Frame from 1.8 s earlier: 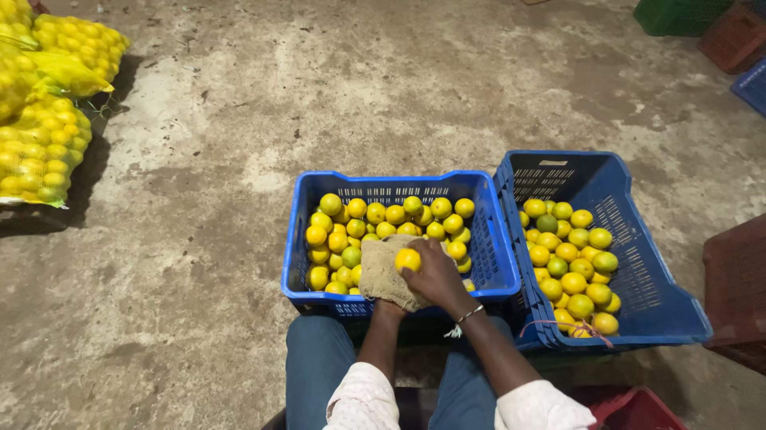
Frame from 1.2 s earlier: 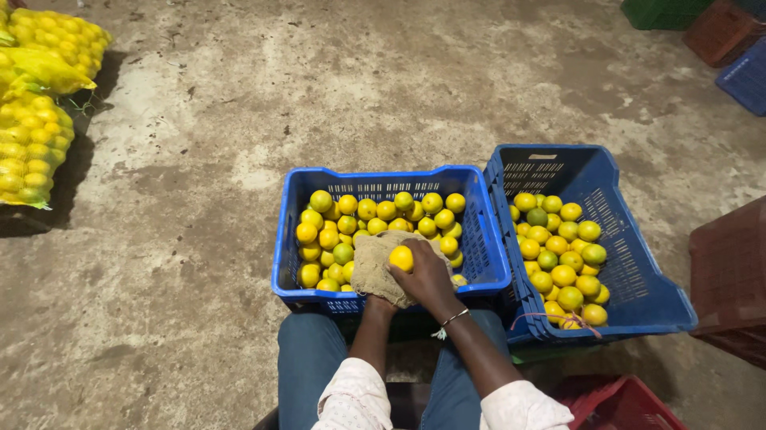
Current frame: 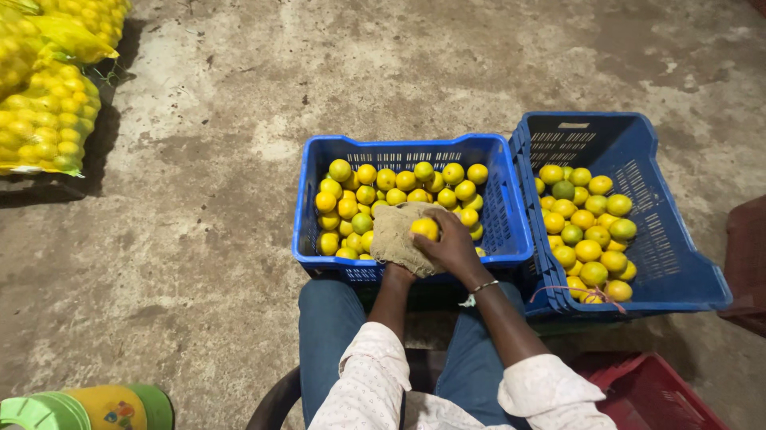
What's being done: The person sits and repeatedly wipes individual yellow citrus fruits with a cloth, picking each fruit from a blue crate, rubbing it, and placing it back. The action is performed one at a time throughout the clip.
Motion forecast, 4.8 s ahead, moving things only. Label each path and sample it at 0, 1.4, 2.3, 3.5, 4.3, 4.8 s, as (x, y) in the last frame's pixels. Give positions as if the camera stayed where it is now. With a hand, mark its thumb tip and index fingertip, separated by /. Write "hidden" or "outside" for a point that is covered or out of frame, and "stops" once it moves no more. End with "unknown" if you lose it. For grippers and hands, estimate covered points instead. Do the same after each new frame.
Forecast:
yellow citrus fruit: (424, 231) (426, 228) (423, 233) (416, 241) (415, 239) (426, 214)
right hand: (413, 238)/(425, 213) (414, 236)/(429, 214) (411, 242)/(425, 214) (404, 251)/(422, 225) (407, 252)/(420, 223) (423, 230)/(434, 202)

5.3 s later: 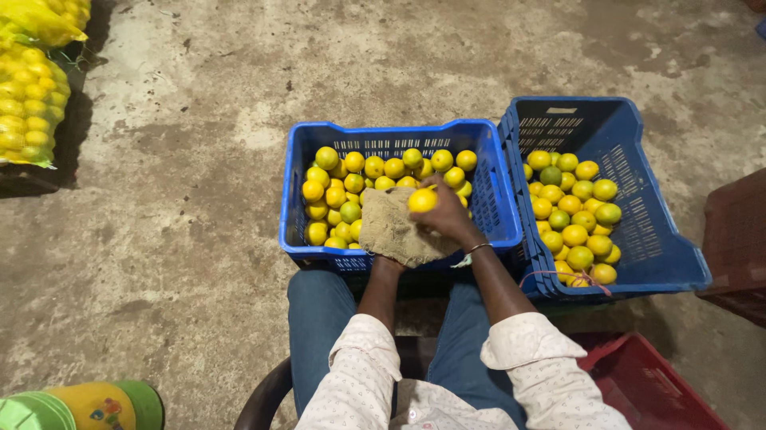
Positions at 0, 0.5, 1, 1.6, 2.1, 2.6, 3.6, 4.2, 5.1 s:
beige burlap cloth: (399, 226) (404, 226) (409, 222) (393, 223) (393, 222) (397, 213) (393, 220) (395, 220) (423, 214)
yellow citrus fruit: (423, 201) (438, 212) (450, 197) (417, 209) (417, 212) (412, 224) (417, 213) (416, 216) hidden
left hand: (383, 214)/(409, 204) (385, 216)/(410, 206) (385, 213)/(412, 205) (392, 213)/(413, 205) (390, 213)/(414, 204) (388, 210)/(413, 202) (401, 215)/(412, 202) (385, 212)/(408, 203) (380, 216)/(402, 205)
right hand: (413, 215)/(423, 189) (429, 223)/(430, 219) (432, 191)/(446, 185) (413, 225)/(421, 195) (415, 226)/(421, 196) (404, 239)/(410, 212) (407, 228)/(421, 194) (411, 231)/(422, 200) (327, 234)/(323, 222)

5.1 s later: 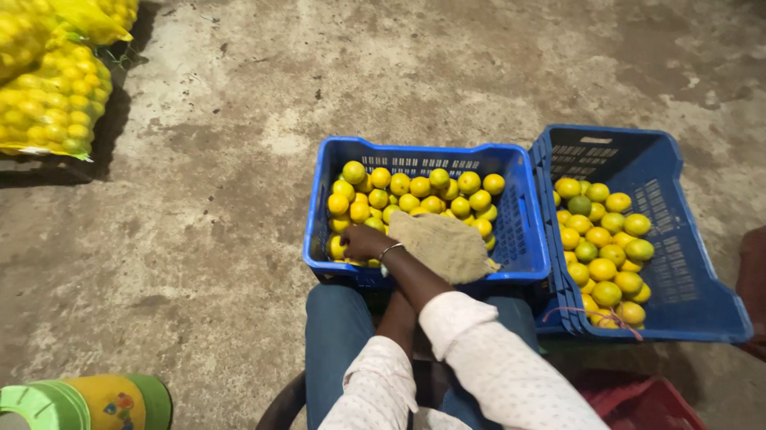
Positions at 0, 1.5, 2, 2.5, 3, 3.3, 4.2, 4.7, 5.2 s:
beige burlap cloth: (443, 245) (418, 247) stops
yellow-green citrus fruit: hidden (445, 240) (445, 250) (439, 255) (441, 255) (445, 250) (444, 259) (446, 252) (450, 247)
left hand: (399, 243)/(422, 234) (416, 235)/(439, 228) (410, 237)/(435, 229) (413, 237)/(439, 232) (416, 237)/(441, 232) (415, 235)/(439, 229) (413, 235)/(437, 228) (414, 237)/(438, 230) (412, 240)/(438, 234)
right hand: (344, 258)/(341, 244) (435, 255)/(447, 226) (435, 264)/(443, 234) (432, 267)/(444, 241) (432, 266)/(449, 240) (432, 262)/(447, 237) (435, 271)/(445, 243) (436, 265)/(453, 233) (436, 263)/(454, 230)

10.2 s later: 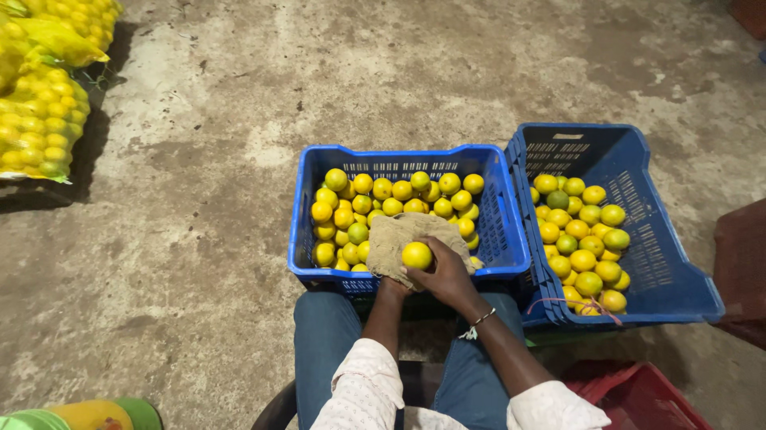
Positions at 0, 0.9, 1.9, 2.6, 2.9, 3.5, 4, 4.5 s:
beige burlap cloth: (395, 246) (395, 245) (394, 246) (397, 246) (417, 248) stops
yellow-green citrus fruit: (416, 256) (420, 243) (416, 250) (418, 256) (545, 214) (570, 225) stops
right hand: (408, 268)/(419, 239) (409, 260)/(423, 231) (410, 265)/(427, 233) (418, 273)/(425, 248) (534, 213)/(529, 213) (446, 249)/(453, 238) (431, 226)/(435, 216) (441, 217)/(445, 201)

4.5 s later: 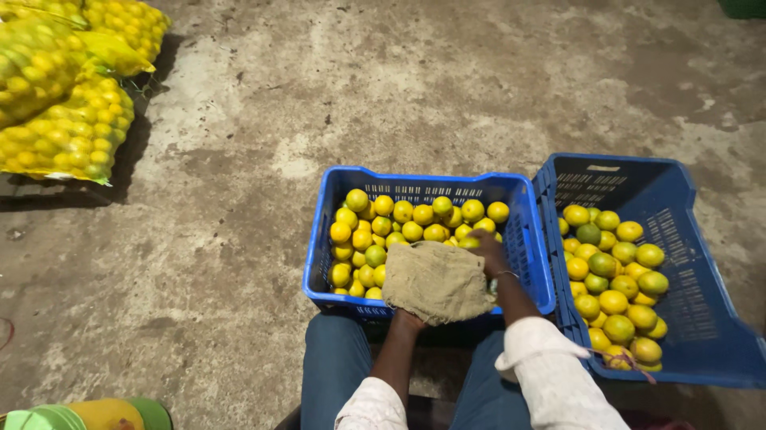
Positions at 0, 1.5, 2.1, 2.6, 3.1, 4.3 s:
beige burlap cloth: (436, 282) (416, 284) (418, 284) (419, 284) (417, 283) (413, 277)
right hand: (462, 250)/(468, 233) (430, 303)/(441, 273) (438, 294)/(449, 265) (435, 298)/(450, 269) (432, 306)/(443, 277) (423, 310)/(436, 277)

